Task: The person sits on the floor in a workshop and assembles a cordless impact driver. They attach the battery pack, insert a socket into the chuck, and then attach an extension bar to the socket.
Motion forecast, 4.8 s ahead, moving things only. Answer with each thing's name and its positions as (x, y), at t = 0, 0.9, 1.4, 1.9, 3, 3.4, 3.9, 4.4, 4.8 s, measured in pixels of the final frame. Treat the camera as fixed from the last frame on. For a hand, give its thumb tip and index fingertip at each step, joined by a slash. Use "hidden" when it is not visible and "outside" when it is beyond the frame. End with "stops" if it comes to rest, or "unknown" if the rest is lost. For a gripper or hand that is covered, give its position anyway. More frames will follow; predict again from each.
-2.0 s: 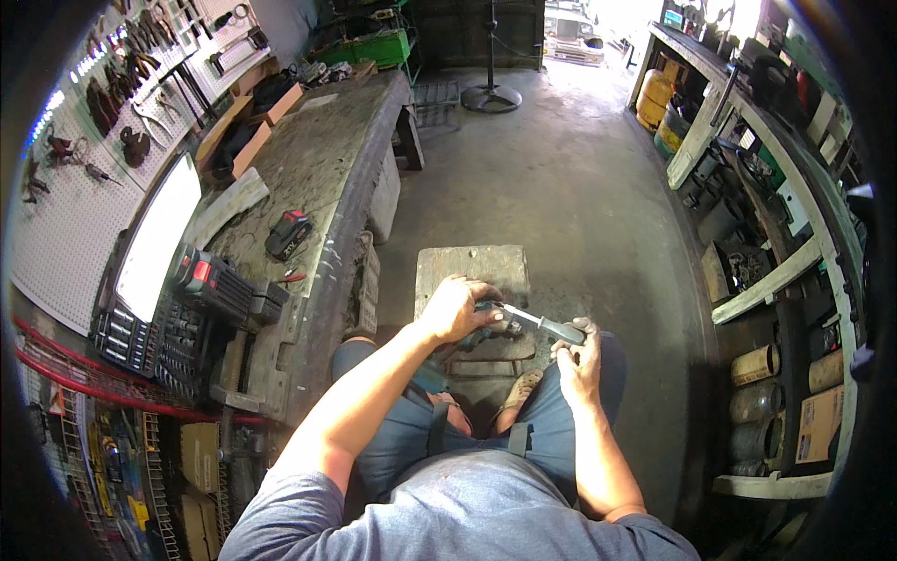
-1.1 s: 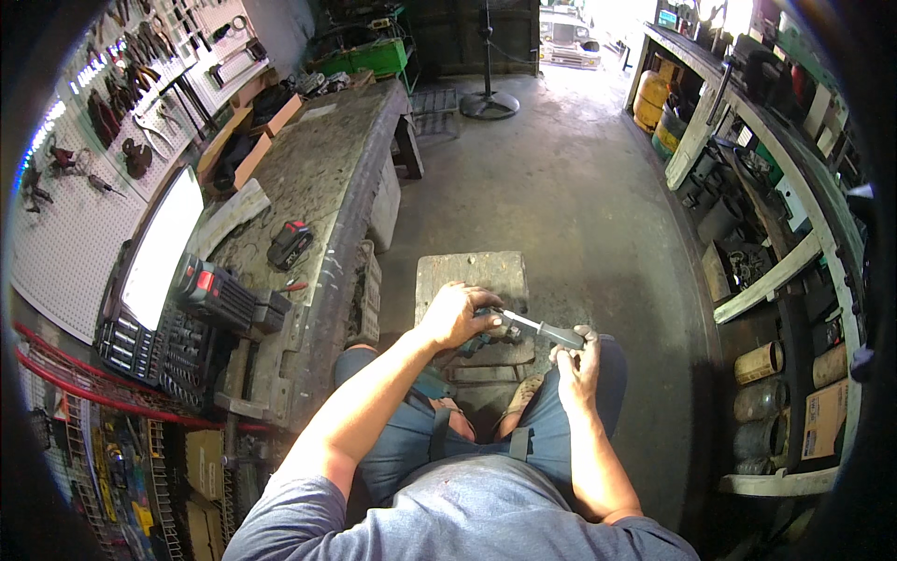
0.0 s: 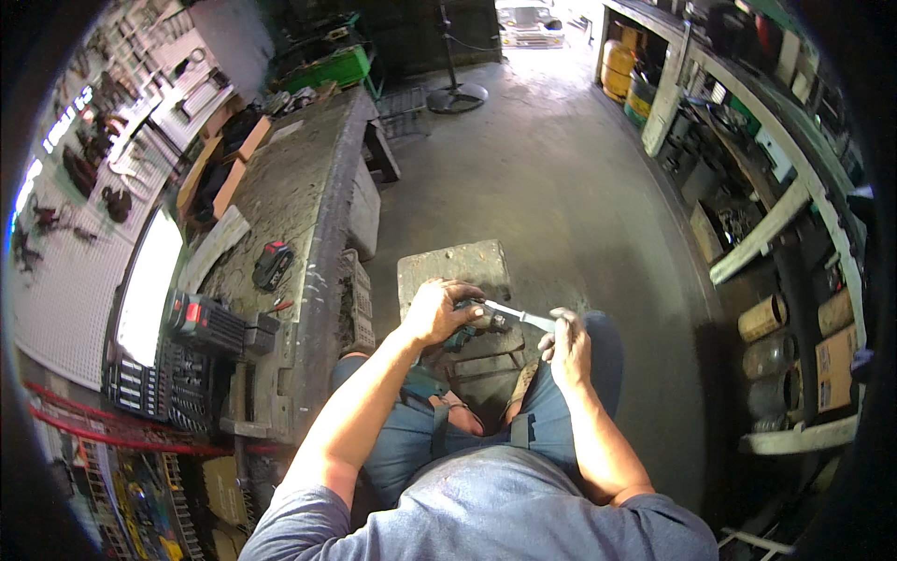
gray-handled screwdriver: (527, 317) (520, 320) (523, 318) (525, 316) (532, 318) (566, 307) (585, 319) (604, 312) (605, 367)
left hand: (480, 314)/(478, 294) (467, 324)/(467, 289) (466, 323)/(461, 265) (473, 304)/(474, 296) (476, 305)/(477, 296) (485, 306)/(484, 297) (324, 265)/(324, 260) (333, 314)/(331, 305) (371, 394)/(369, 380)
right hand: (555, 322)/(552, 312) (541, 328)/(549, 310) (544, 329)/(554, 308) (543, 331)/(546, 315) (557, 330)/(554, 324) (585, 321)/(590, 312) (603, 335)/(607, 323) (623, 321)/(619, 312) (608, 326)/(613, 336)

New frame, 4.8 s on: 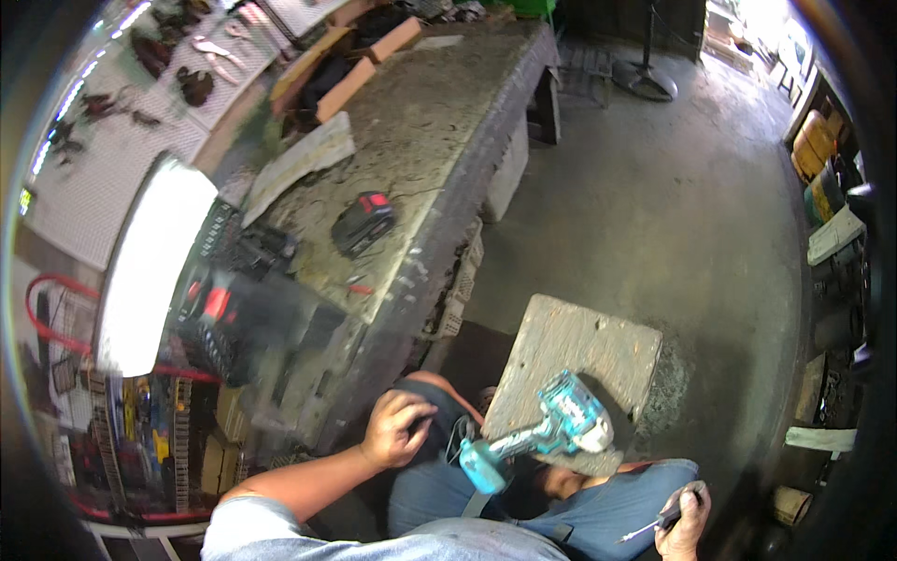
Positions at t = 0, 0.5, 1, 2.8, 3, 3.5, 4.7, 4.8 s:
gray-handled screwdriver: (659, 522) (633, 529) hidden hidden hidden hidden hidden hidden
left hand: (425, 423)/(430, 412) (418, 456)/(422, 440) (320, 546)/(314, 534) unknown
right hand: (691, 490)/(688, 493) (650, 499)/(654, 503) (748, 472)/(744, 486) unknown

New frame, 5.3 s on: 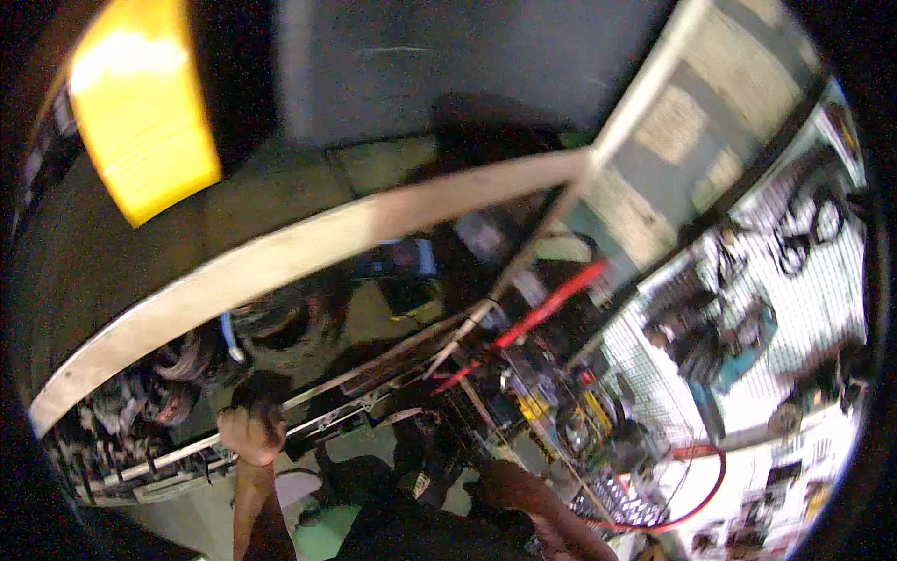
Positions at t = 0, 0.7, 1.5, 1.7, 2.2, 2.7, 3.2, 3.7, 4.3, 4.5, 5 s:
green plastic chair: (325, 532) (325, 532) (325, 532) (325, 532) (325, 532) (325, 532) (325, 532) (329, 536) outside outside outside
left hand: (270, 411)/(257, 403) (358, 436)/(341, 420) outside outside outside outside outside (336, 553)/(344, 551) outside outside outside
right hand: (469, 490)/(469, 469) outside outside outside outside outside outside outside outside outside outside

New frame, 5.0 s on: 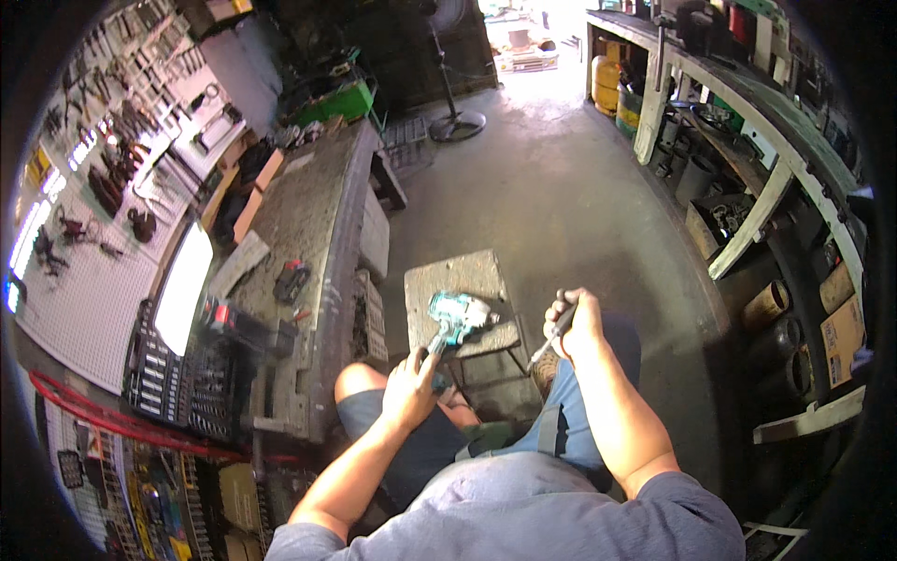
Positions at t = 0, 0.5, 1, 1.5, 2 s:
teal cordless impact driver: (453, 324) (454, 326) (427, 314) (446, 316) (445, 305)
gray-handled screwdriver: (556, 331) (559, 329) (563, 332) (555, 325) (504, 317)
left hand: (435, 393)/(436, 353) (441, 402)/(449, 374) (409, 297)/(406, 268) (447, 261)/(432, 254) (462, 352)/(454, 317)
right hand: (566, 284)/(561, 288) (566, 290)/(562, 292) (562, 294)/(560, 293) (567, 295)/(567, 295) (529, 315)/(531, 308)

